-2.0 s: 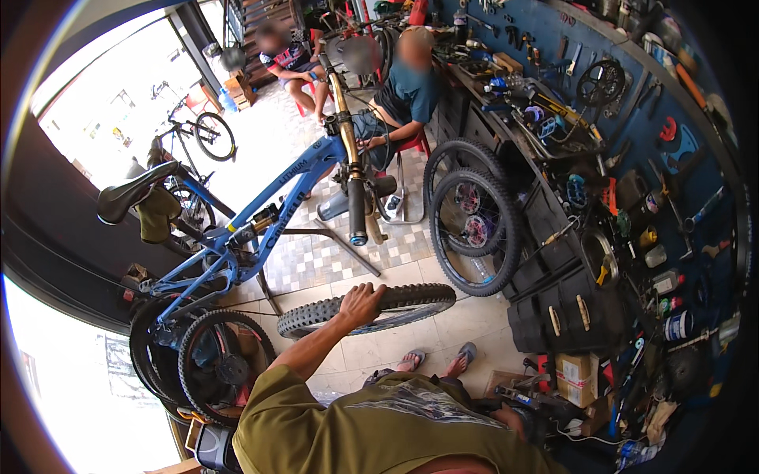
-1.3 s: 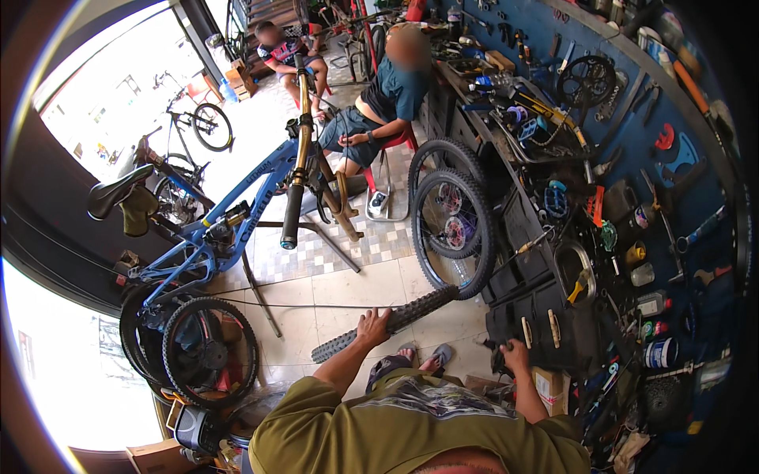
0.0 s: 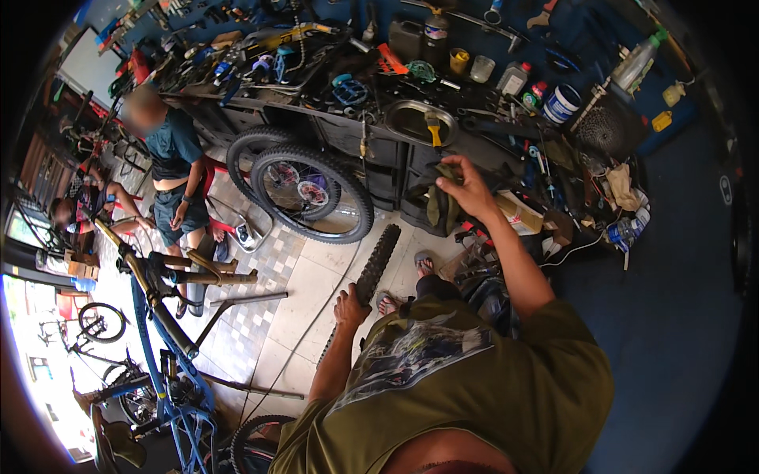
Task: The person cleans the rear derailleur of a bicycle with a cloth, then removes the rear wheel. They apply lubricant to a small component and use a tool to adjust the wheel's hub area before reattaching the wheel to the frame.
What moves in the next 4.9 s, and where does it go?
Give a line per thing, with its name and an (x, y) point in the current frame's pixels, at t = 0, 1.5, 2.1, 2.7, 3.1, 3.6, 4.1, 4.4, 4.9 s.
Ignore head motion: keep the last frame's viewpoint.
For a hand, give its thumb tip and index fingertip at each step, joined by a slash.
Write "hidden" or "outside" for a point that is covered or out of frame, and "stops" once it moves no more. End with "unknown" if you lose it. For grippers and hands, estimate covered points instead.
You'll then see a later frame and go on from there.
knobby-tire bicycle wheel with blue hub: (365, 284) (382, 281) (382, 281) (373, 280) (367, 287) (358, 304) (351, 291) (359, 284) (371, 280)
olive green cloth: (444, 199) (503, 153) stops
left hand: (369, 306)/(353, 287) (359, 197)/(328, 175) (239, 210)/(271, 167) (386, 283)/(372, 274) (374, 332)/(354, 309) (353, 335)/(342, 322) (338, 314)/(327, 300) (353, 302)/(342, 285) (364, 301)/(355, 285)
right hand: (439, 181)/(444, 163) (346, 163)/(319, 196) (394, 224)/(386, 208) (424, 211)/(418, 204) (400, 215)/(393, 208) (368, 256)/(359, 248) (399, 266)/(390, 255) (408, 260)/(399, 248) (435, 267)/(425, 254)

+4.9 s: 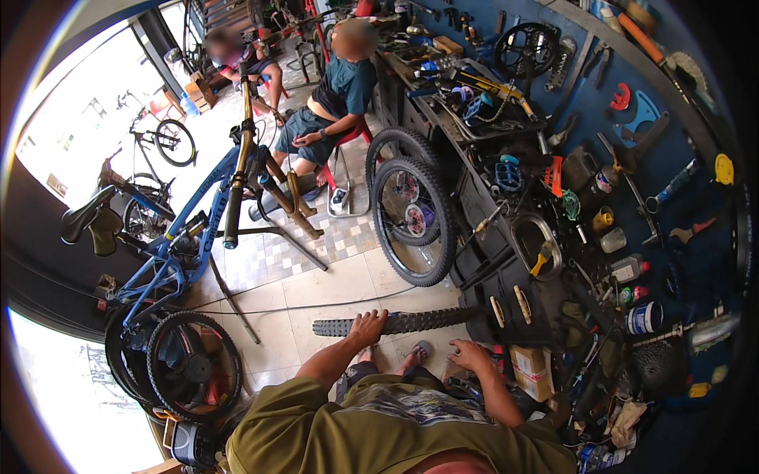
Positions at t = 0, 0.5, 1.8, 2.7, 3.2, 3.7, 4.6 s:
knobby-tire bicycle wheel with blue hub: (397, 322) (366, 323) (309, 326) (310, 329) (309, 328) (309, 331) (304, 336)
left hand: (376, 330)/(383, 314) (346, 333)/(354, 313) (303, 339)/(304, 318) (311, 336)/(311, 317) (303, 340)/(303, 319) (303, 345)/(303, 326) (304, 352)/(303, 329)
right hand: (448, 357)/(450, 342) (431, 351)/(440, 334) (355, 375)/(366, 359) (227, 331)/(271, 270) (300, 304)/(296, 289) (332, 264)/(361, 228) (282, 335)/(290, 316)

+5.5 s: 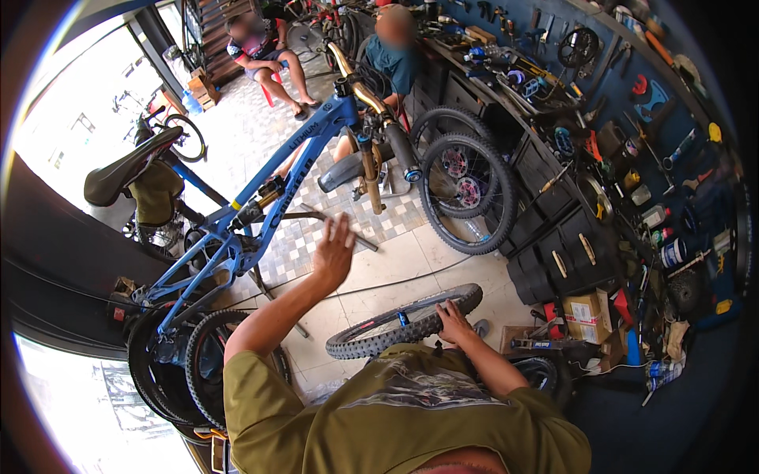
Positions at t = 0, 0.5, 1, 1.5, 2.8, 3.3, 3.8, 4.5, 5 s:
left hand: (347, 257)/(353, 230) (381, 252)/(395, 229) (359, 234)/(364, 213) (364, 230)/(369, 208) (326, 241)/(321, 189) (356, 70)/(351, 44) unknown
right hand: (440, 333)/(438, 301) (437, 330)/(436, 296) (434, 331)/(437, 296) (461, 219)/(469, 184) (436, 246)/(468, 197) (434, 252)/(461, 199) (434, 263)/(457, 213) (459, 298)/(482, 257) (464, 303)/(485, 265)

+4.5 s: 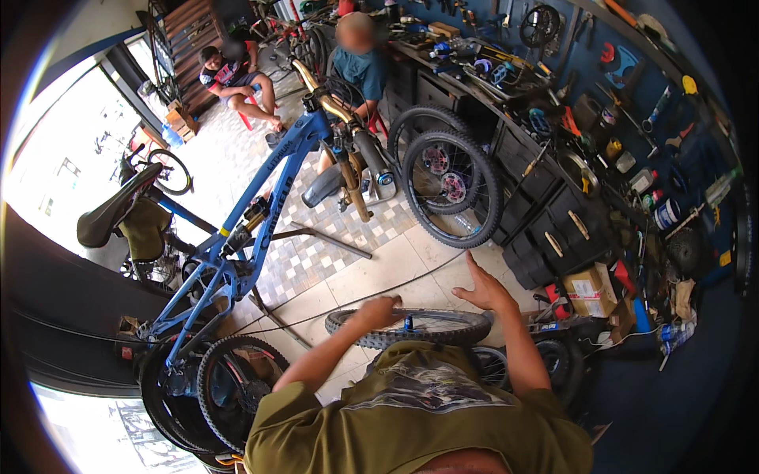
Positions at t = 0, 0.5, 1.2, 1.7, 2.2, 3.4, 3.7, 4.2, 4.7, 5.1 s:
knobby-tire bicycle wheel with blue hub: (408, 326) (407, 323) (407, 305) (410, 307) (409, 305) (407, 300) (410, 299) (424, 284) (441, 275) (443, 281)
left hand: (407, 318)/(399, 304) (420, 334)/(425, 316) (416, 319)/(411, 289) (408, 320)/(408, 291) (399, 321)/(398, 294) (405, 309)/(405, 287) (410, 309)/(405, 285) (420, 300)/(407, 281) (430, 292)/(414, 278) (432, 295)/(418, 281)
right hand: (455, 293)/(472, 249) (460, 297)/(477, 256) (446, 328)/(445, 300) (507, 102)/(484, 115) (606, 32)/(593, 17) (457, 341)/(462, 327) (461, 339)/(465, 325) (492, 342)/(496, 330) (548, 318)/(551, 308) (544, 308)/(543, 298)

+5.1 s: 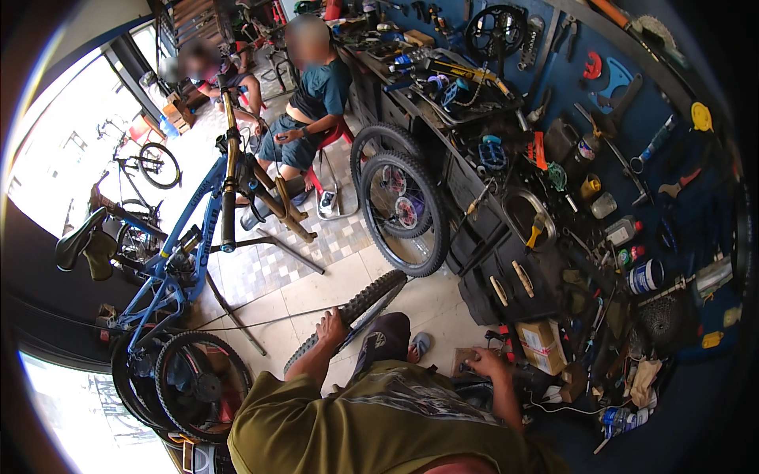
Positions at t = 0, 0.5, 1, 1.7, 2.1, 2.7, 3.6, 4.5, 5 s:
knobby-tire bicycle wheel with blue hub: (350, 320) (340, 321) (339, 321) (332, 317) (334, 313) (348, 315) (401, 303) (443, 272) (445, 274)
left hand: (346, 328)/(336, 312) (332, 326)/(318, 308) (330, 330)/(318, 307) (318, 302)/(309, 282) (326, 302)/(318, 277) (350, 311)/(343, 287) (392, 305)/(400, 286) (406, 275)/(405, 271) (376, 265)/(404, 276)
right hand: (465, 362)/(471, 349) (472, 360)/(479, 347) (453, 363)/(461, 349) (415, 407)/(429, 395) (399, 420)/(399, 423) (428, 398)/(438, 402) (500, 359)/(509, 350) (463, 361)/(474, 351) (371, 274)/(374, 251)

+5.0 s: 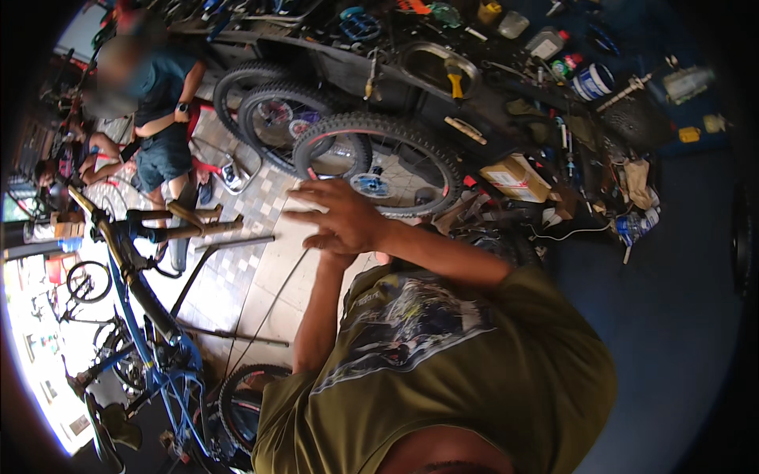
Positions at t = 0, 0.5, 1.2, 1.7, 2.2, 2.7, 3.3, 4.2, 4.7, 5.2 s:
knobby-tire bicycle wheel with blue hub: (377, 168) (377, 168) (390, 163) (387, 166) (380, 188) (374, 207) (251, 153) (304, 72) (341, 64) (345, 69)
left hand: (312, 211)/(346, 200) (400, 181)/(394, 145) (399, 152)/(399, 122) (389, 154)/(392, 132) (377, 190)/(386, 169) (332, 249)/(324, 215) unknown
right hand: (313, 236)/(299, 210) (412, 143)/(367, 150) (599, 104)/(611, 92) (590, 97)/(602, 88) (606, 96)/(605, 88) (561, 165)/(553, 149) (445, 182)/(419, 187) (512, 174)/(510, 164) (531, 164)/(511, 117) (500, 161)/(484, 113)

